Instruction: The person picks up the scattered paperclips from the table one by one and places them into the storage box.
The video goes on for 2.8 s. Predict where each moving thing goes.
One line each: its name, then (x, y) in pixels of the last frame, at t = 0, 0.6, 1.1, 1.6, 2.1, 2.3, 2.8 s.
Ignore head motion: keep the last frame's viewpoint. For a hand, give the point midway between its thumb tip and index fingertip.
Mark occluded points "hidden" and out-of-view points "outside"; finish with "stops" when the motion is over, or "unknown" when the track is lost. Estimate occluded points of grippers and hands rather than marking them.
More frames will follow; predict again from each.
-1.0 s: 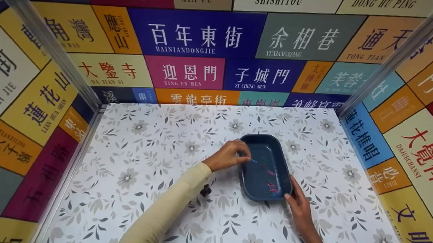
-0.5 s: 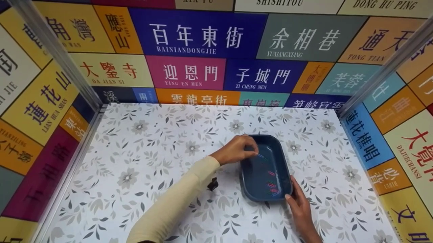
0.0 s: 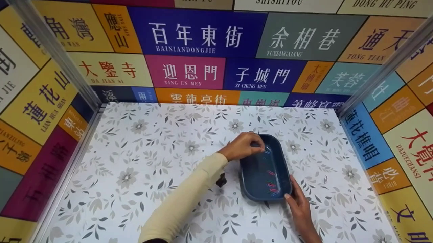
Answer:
left hand: (268, 147) (268, 147) (270, 147) (272, 151) (270, 155) (271, 155) (278, 148)

